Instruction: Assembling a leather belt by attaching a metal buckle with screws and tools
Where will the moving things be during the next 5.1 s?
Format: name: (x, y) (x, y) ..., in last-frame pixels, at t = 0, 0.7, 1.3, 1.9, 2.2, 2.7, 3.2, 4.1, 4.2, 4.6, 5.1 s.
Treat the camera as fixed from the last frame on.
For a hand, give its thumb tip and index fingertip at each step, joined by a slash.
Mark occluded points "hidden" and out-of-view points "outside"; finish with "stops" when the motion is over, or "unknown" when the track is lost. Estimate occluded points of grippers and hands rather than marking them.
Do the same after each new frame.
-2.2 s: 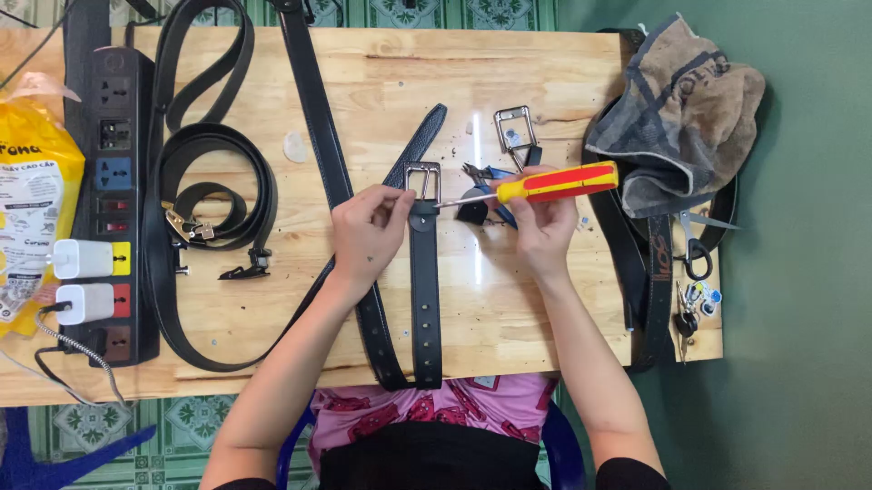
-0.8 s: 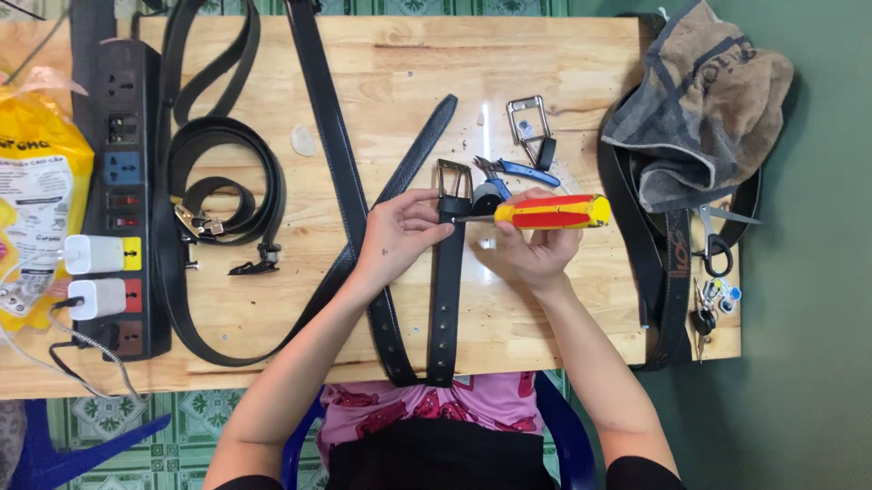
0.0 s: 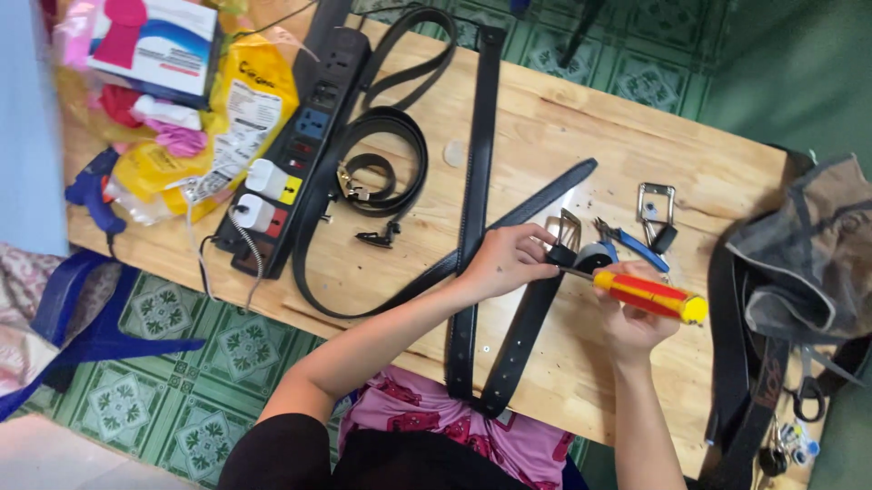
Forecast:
red and yellow screwdriver: (635, 290) (656, 281) (649, 279) (636, 287) (624, 287) (617, 288) (638, 266) (624, 271) (616, 273) (634, 266) (640, 274)
metal buckle with black leather tab: (565, 234) (566, 238) (566, 239) (568, 241) (570, 240) (566, 240) (574, 245) stops
left hand: (555, 271)/(553, 240) (550, 270)/(554, 246) (548, 269)/(554, 247) (553, 269)/(557, 248) (560, 263)/(558, 252) (554, 264)/(558, 254) (558, 270)/(567, 257) stops
right hand: (590, 282)/(636, 267) (612, 286)/(638, 271) (617, 288)/(613, 267) (591, 288)/(612, 272) (586, 290)/(605, 269) (584, 289)/(595, 270) (611, 275)/(603, 248) (580, 272)/(596, 258) (580, 275)/(603, 248) stops

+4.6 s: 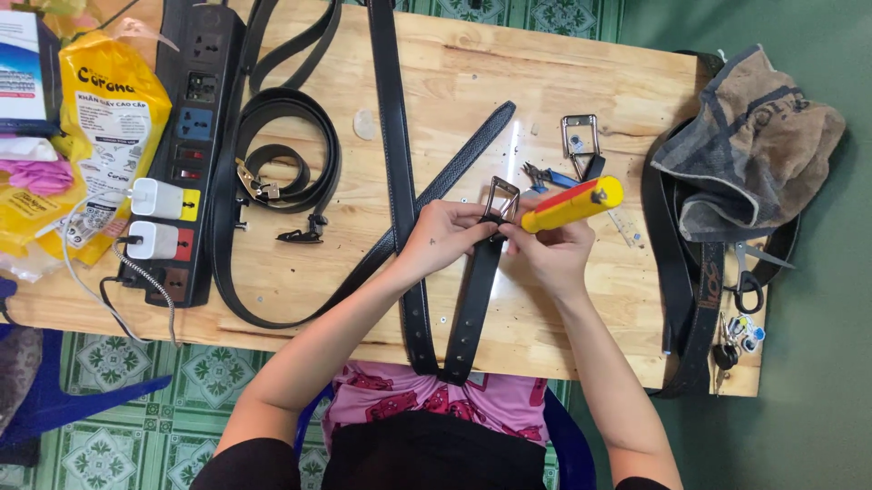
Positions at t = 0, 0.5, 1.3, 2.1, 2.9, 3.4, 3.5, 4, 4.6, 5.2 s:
red and yellow screwdriver: (559, 208) (566, 215) (542, 200) (543, 215) (560, 208) (584, 202) (585, 197) (609, 176) (697, 172) (689, 154)
left hand: (495, 230)/(499, 213) (497, 228)/(498, 212) (501, 223)/(500, 216) (493, 225)/(491, 218) (489, 225)/(487, 218) (484, 229)/(485, 209) (484, 232)/(483, 204) (481, 234)/(488, 210) stops
right hand: (504, 227)/(522, 198) (507, 227)/(525, 197) (499, 236)/(511, 193) (507, 233)/(524, 195) (499, 225)/(506, 204) (511, 221)/(509, 215) (512, 223)/(513, 214) (537, 211)/(530, 202) (615, 183)/(606, 175) (610, 166)/(604, 162)

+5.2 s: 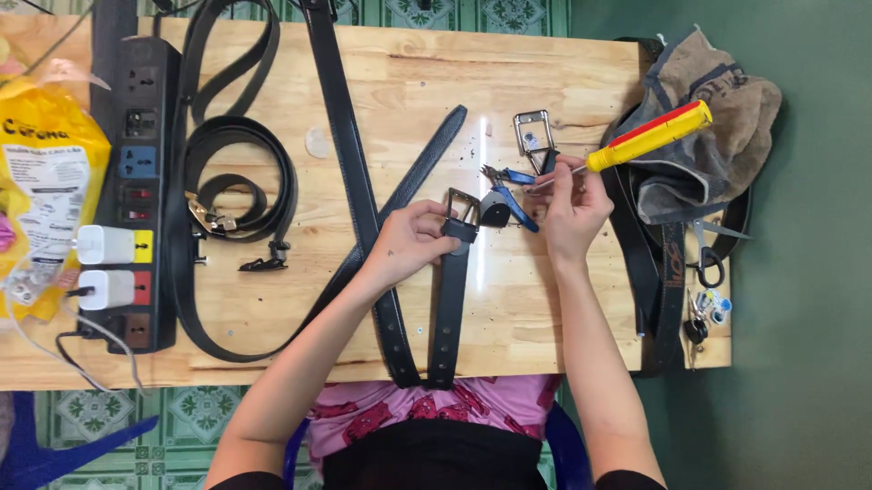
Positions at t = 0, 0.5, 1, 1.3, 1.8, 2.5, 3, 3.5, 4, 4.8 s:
red and yellow screwdriver: (632, 144) (612, 150) (598, 149) (604, 155) (599, 151) (599, 155) (596, 152) (611, 171) (558, 230) (486, 279)
black leather belt strap with holes: (448, 310) (444, 318) (445, 320) (444, 320) (446, 316) (445, 320) (444, 318) (435, 298) (448, 303) (437, 324)
metal buckle with black leather tab: (462, 211) (457, 213) (459, 215) (457, 216) (460, 216) (459, 216) (460, 214) (422, 159) (441, 181) (434, 216)
small black leather keeper loop: (459, 230) (456, 235) (457, 234) (455, 235) (457, 235) (457, 235) (459, 234) (423, 189) (440, 206) (447, 245)
left hand: (456, 245)/(454, 217) (456, 249)/(448, 221) (451, 249)/(447, 221) (452, 251)/(447, 218) (452, 250)/(447, 217) (451, 249)/(449, 218) (454, 249)/(450, 219) (428, 204)/(417, 169) (444, 218)/(443, 194) (451, 244)/(444, 234)
right hand: (560, 163)/(554, 160) (552, 167)/(546, 167) (537, 167)/(534, 172) (538, 168)/(533, 173) (539, 167)/(534, 170) (540, 169)/(533, 167) (538, 169)/(531, 169) (549, 180)/(542, 179) (519, 208)/(512, 222) (459, 256)/(459, 248)

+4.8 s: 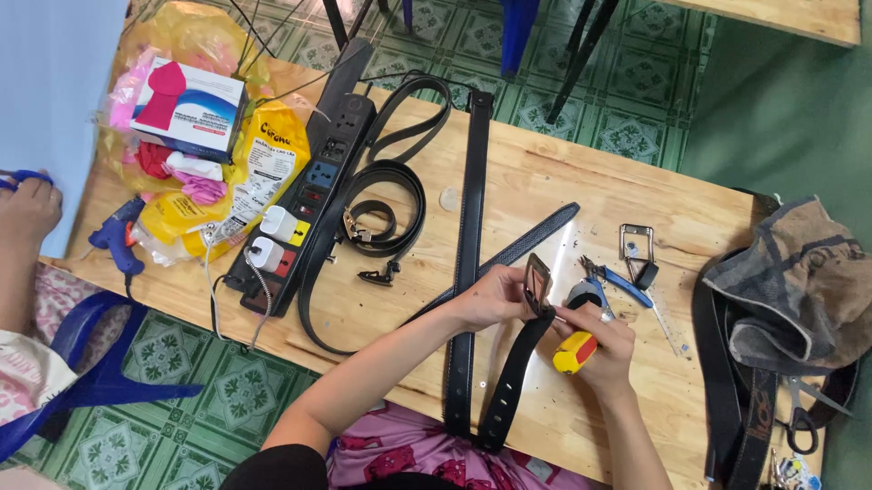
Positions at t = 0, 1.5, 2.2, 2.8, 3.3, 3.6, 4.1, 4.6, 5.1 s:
red and yellow screwdriver: (572, 350) (577, 323) (591, 330) (631, 290) (620, 292) (656, 290) (677, 298) (678, 288) (678, 288)
black leather belt strap with holes: (511, 378) (516, 381) (516, 374) (514, 353) (512, 351) (513, 351) (510, 345) (513, 346) (587, 319)
metal buckle with black leather tab: (537, 282) (546, 283) (555, 275) (531, 237) (526, 234) (527, 234) (526, 230) (525, 228) (499, 205)
small black leather keeper loop: (541, 310) (540, 307) (548, 302) (532, 260) (527, 255) (529, 256) (528, 253) (527, 252) (504, 227)
left hand: (545, 310)/(541, 300) (543, 317)/(546, 303) (546, 313)/(556, 293) (535, 270)/(534, 247) (531, 262)/(527, 243) (529, 259)/(528, 240) (529, 263)/(527, 243) (530, 261)/(527, 243) (505, 237)/(501, 222)
right hand: (552, 322)/(555, 314) (563, 323)/(556, 314) (578, 307)/(584, 311) (620, 296)/(632, 289) (610, 294)/(624, 288) (641, 286)/(670, 278) (656, 296)/(687, 287) (509, 377)/(515, 365) (598, 298)/(601, 298)

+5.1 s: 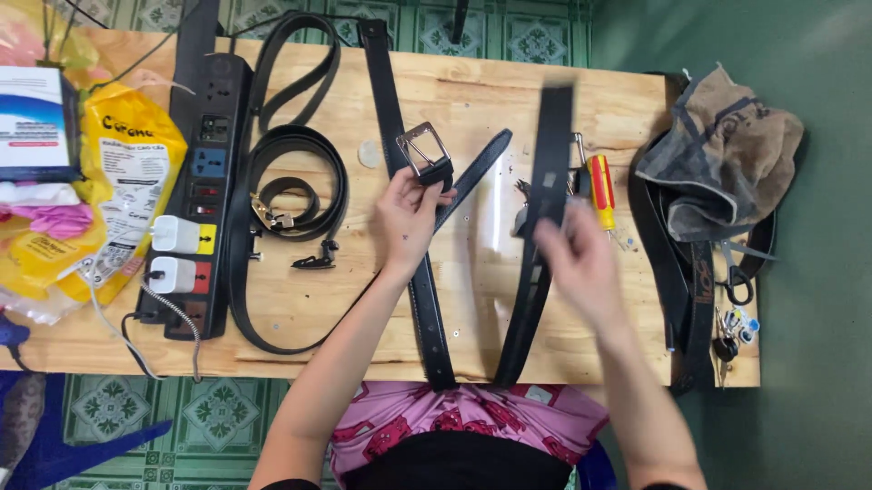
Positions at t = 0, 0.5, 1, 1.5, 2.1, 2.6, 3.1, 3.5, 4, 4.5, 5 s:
black leather belt strap with holes: (540, 245) (509, 237) (525, 208) stops
metal buckle with black leather tab: (424, 150) (434, 155) (515, 208) (509, 206) (512, 212) (571, 194) (637, 174) (639, 177) (534, 212) (521, 214) (511, 213)
small black leather keeper loop: (435, 173) (444, 175) (492, 227) (482, 219) (481, 220) (487, 208) (538, 213) (596, 220) hidden hidden hidden
left hand: (439, 183)/(431, 168) (446, 186)/(440, 167) (490, 231)/(510, 210) (479, 223)/(491, 196) (504, 231)/(507, 197) (497, 222)/(489, 185) (532, 219)/(532, 204) (550, 208)/(560, 191) (516, 225)/(513, 188) (508, 215)/(513, 211) (506, 222)/(501, 192)
right hand: (547, 223)/(549, 222) (500, 116)/(517, 80) (517, 237)/(532, 181) (518, 226)/(523, 214) (505, 227)/(513, 220) (563, 200)/(575, 200) (629, 180)/(637, 185) (629, 181)/(638, 187) (533, 211)/(544, 214) (522, 217)/(526, 216) (512, 224)/(518, 217)

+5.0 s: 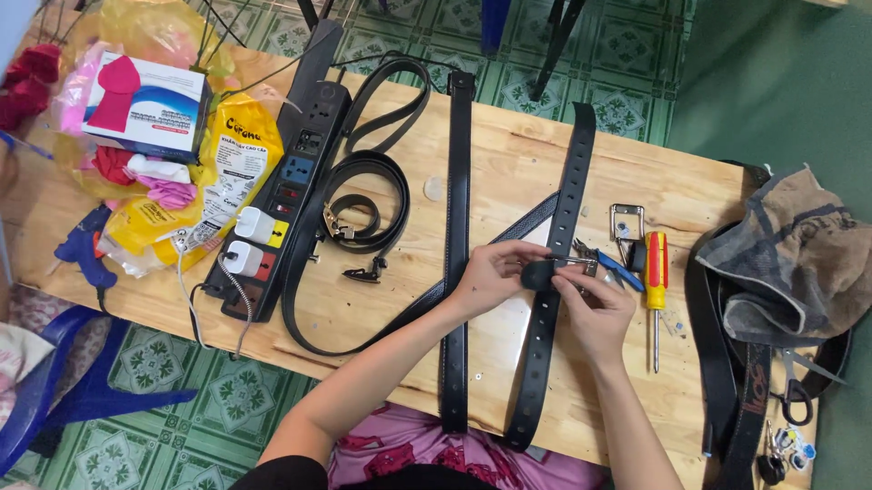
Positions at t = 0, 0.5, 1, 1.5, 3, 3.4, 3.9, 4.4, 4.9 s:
metal buckle with black leather tab: (553, 269) (555, 270) (552, 269) (554, 272) (553, 272) (549, 274) (551, 276) (545, 280) (541, 284)
right hand: (552, 280)/(560, 275) (551, 280)/(563, 268) (567, 275)/(577, 269) (576, 272)/(593, 259) (530, 292)/(551, 268) (560, 277)/(557, 279) (565, 277)/(561, 278) (559, 281)/(559, 284) (536, 287)/(547, 266)

